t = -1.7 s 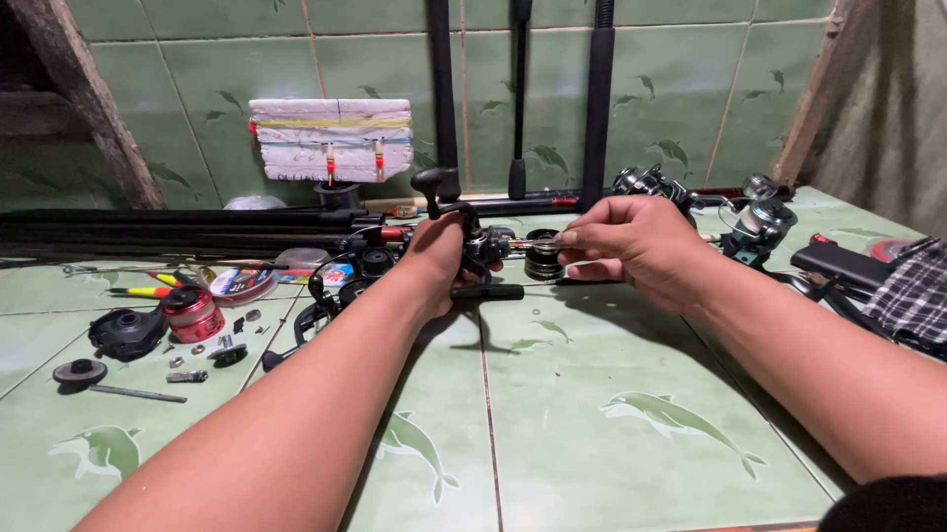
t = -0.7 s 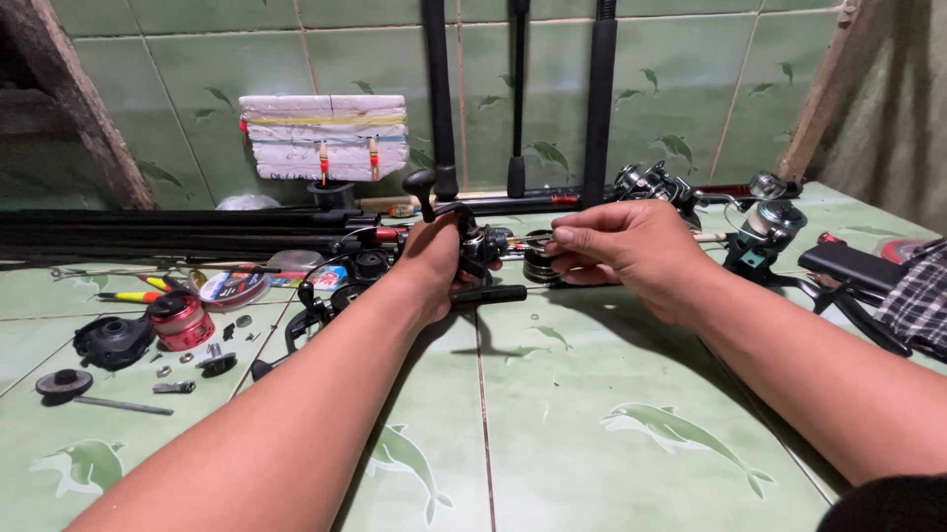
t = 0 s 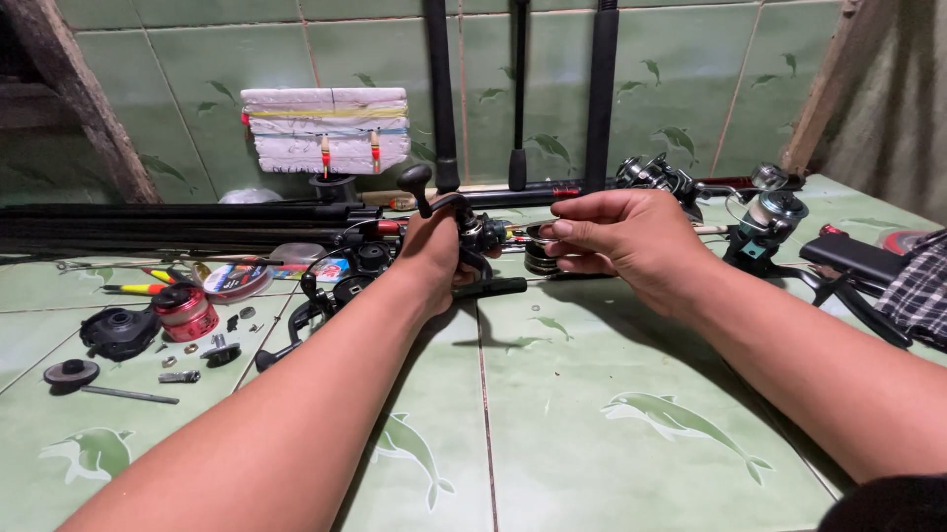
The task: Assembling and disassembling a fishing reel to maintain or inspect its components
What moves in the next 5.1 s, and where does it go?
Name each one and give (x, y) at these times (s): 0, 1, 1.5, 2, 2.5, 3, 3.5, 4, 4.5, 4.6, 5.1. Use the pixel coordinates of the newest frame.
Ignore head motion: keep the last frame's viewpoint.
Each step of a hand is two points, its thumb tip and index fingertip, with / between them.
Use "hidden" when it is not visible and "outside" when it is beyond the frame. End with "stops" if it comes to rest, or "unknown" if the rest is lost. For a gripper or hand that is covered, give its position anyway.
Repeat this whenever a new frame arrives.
black spinning reel body with crank handle: (468, 238) (470, 229) (478, 230) (469, 226) (470, 225) (475, 226) (481, 227) (483, 223) (483, 228) (475, 225) (475, 229)
left hand: (468, 207)/(484, 225) (457, 189)/(466, 210) (470, 190)/(479, 212) (459, 180)/(471, 207) (459, 183)/(472, 211) (475, 183)/(486, 211) (462, 205)/(478, 223) (473, 192)/(487, 218) (481, 192)/(493, 218) (475, 193)/(490, 219) (455, 193)/(475, 216)
right hand: (556, 227)/(556, 207) (571, 204)/(565, 195) (562, 221)/(556, 200) (560, 217)/(563, 192) (561, 218)/(563, 193) (566, 210)/(574, 188) (588, 222)/(564, 190) (577, 212)/(589, 162) (552, 234)/(562, 173) (560, 248)/(557, 218) (557, 316)/(551, 316)

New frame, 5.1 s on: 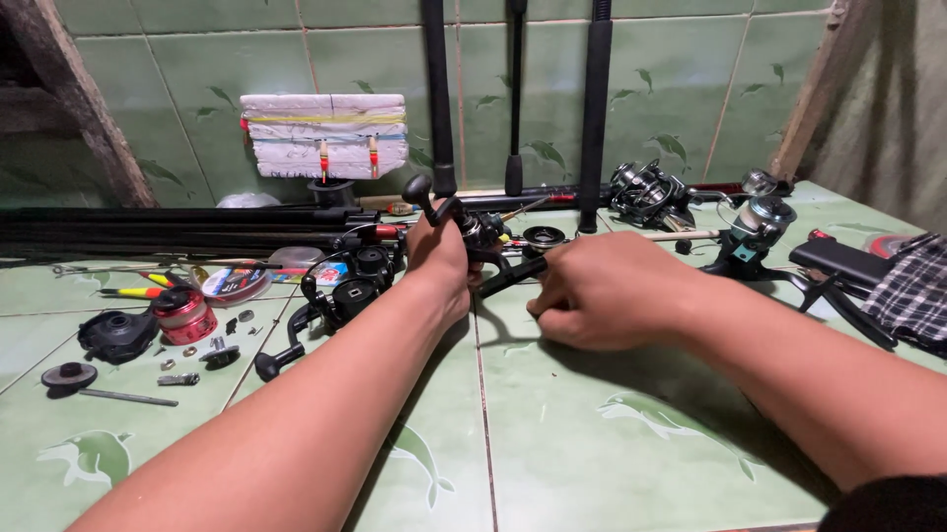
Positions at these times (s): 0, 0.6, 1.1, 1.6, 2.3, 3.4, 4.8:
black and silver reel spool: (543, 250) (543, 250) (543, 250) (543, 250) (543, 250) (543, 250) (580, 216)
tiny metal washer: (533, 310) (562, 230) (565, 212) (567, 212) (562, 222) hidden hidden
left hand: (451, 198)/(471, 221) (459, 195)/(478, 222) (469, 205)/(482, 232) (473, 203)/(484, 227) (474, 199)/(484, 221) (467, 200)/(481, 223) (471, 191)/(480, 225)
right hand: (552, 320)/(546, 320) (569, 228)/(564, 228) (572, 213)/(569, 214) (572, 213)/(567, 211) (580, 221)/(561, 214) (562, 226)/(567, 199) (607, 204)/(597, 219)

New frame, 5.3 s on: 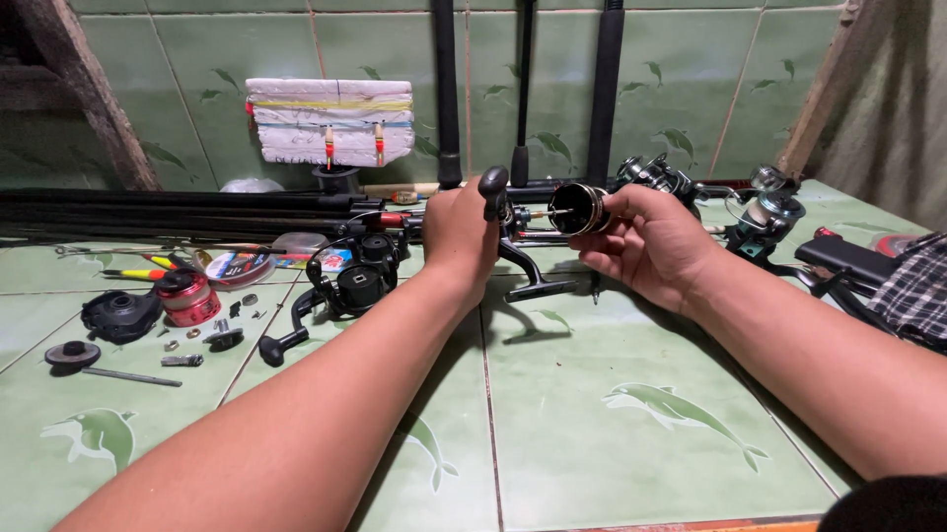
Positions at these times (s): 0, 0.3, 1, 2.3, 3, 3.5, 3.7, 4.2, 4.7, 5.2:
black and silver reel spool: (579, 210) (568, 204) (559, 222) (556, 205) (566, 226) (546, 205) (540, 205) (560, 227) (563, 228) (541, 203)
left hand: (486, 191)/(500, 214) (479, 193)/(495, 213) (479, 188)/(500, 210) (474, 181)/(497, 206) (490, 181)/(514, 204) (476, 205)/(490, 206) stops
right hand: (606, 200)/(593, 210) (589, 203)/(591, 206) (578, 216)/(578, 211) (584, 206)/(570, 204) (598, 176)/(571, 277) (616, 151)/(577, 257) (564, 205)/(565, 177) (583, 184)/(595, 258) (582, 190)/(596, 243) (584, 172)/(560, 244)

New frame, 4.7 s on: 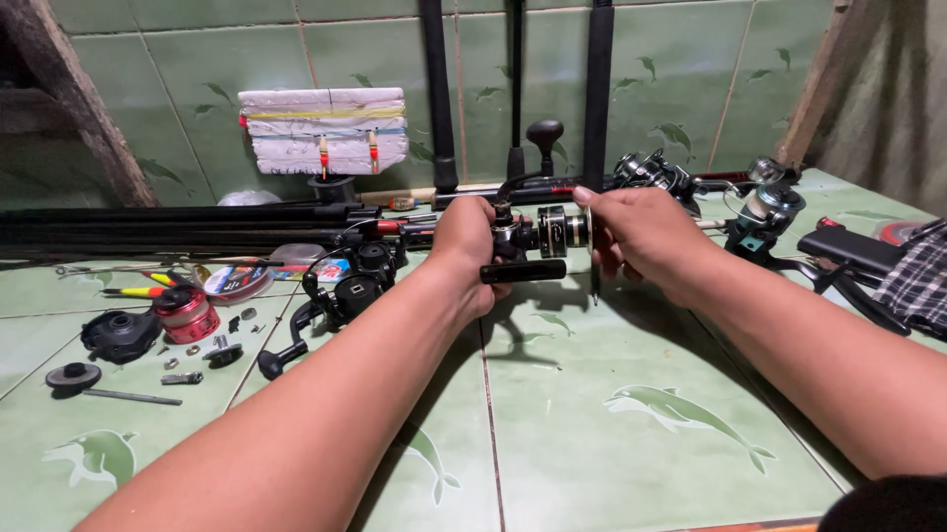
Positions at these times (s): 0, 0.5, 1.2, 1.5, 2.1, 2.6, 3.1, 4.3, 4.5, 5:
black spinning reel body with crank handle: (503, 236) (485, 223) (485, 221) (491, 229) (486, 224) (488, 223) (490, 224) (493, 221) (506, 224) (491, 218)
black and silver reel spool: (562, 231) (538, 207) (541, 208) (540, 222) (535, 212) (539, 211) (545, 219) (545, 206) (560, 222) (550, 203)
left hand: (479, 218)/(492, 221) (475, 214)/(486, 215) (463, 209)/(479, 204) (468, 214)/(480, 212) (466, 214)/(473, 211) (463, 211)/(470, 207) (469, 209)/(476, 206) (470, 203)/(475, 202) (480, 208)/(486, 207) (484, 205)/(496, 204)
right hand: (580, 192)/(596, 245) (580, 174)/(559, 247) (585, 173)/(549, 233) (601, 152)/(552, 206) (593, 161)/(555, 222) (591, 176)/(564, 238) (592, 179)/(560, 228) (591, 188)/(562, 206) (586, 200)/(566, 187) (598, 191)/(569, 225)

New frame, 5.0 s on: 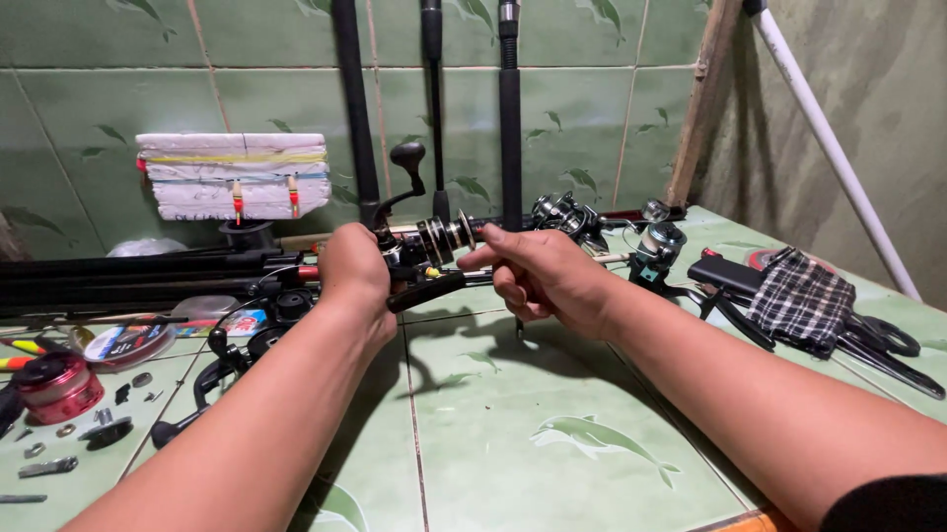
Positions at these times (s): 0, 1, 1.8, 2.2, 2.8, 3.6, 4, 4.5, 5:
black spinning reel body with crank handle: (397, 253) (434, 250) (430, 237) (423, 240) (456, 174) (454, 194) (446, 196) stops
black and silver reel spool: (445, 238) (505, 223) (576, 198) (577, 195) (559, 210) (552, 215) (552, 212) (563, 199) (549, 211)
left hand: (387, 240)/(402, 238) (413, 233)/(442, 225) (415, 221)/(435, 208) (400, 221)/(425, 212) (433, 159)/(436, 162) (434, 160)/(438, 177) (421, 171)/(438, 195) (411, 179)/(431, 198) (421, 180)/(432, 199)
right hand: (488, 226)/(466, 258) (518, 205)/(512, 225) (582, 212)/(543, 210) (579, 208)/(541, 203) (568, 219)/(531, 219) (559, 224)/(522, 226) (562, 213)/(528, 219) (581, 196)/(548, 208) (567, 213)/(532, 223)

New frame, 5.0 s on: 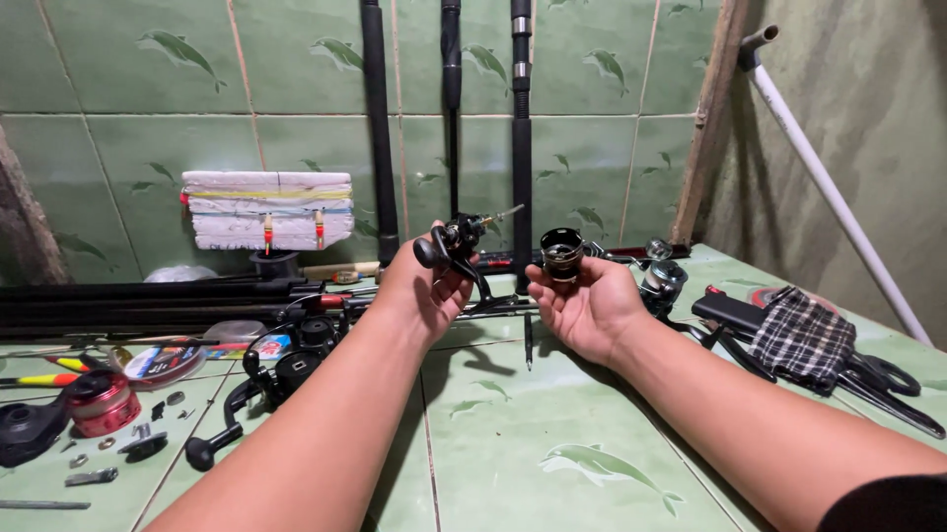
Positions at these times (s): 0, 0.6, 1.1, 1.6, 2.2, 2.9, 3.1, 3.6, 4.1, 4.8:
black spinning reel body with crank handle: (457, 241) (479, 260) (481, 258) (488, 256) (493, 253) (487, 251) (486, 252) (501, 266) (476, 275) (481, 285)
black and silver reel spool: (561, 254) (552, 250) (542, 257) (549, 251) (549, 252) (543, 248) (539, 253) (558, 269) (526, 274) (527, 279)
left hand: (440, 224)/(450, 241) (465, 228)/(457, 244) (465, 229)/(455, 248) (469, 229)/(460, 247) (477, 226)/(468, 243) (465, 231)/(460, 252) (469, 226)/(463, 243) (481, 241)/(487, 243) (456, 247)/(469, 261) (464, 257)/(482, 272)
right hand: (578, 256)/(544, 266) (575, 245)/(544, 254) (560, 246)/(555, 239) (569, 253)/(554, 234) (571, 252)/(557, 233) (548, 242)/(553, 222) (548, 236)/(551, 238) (570, 225)/(562, 291) (511, 280)/(522, 250) (567, 219)/(517, 291)

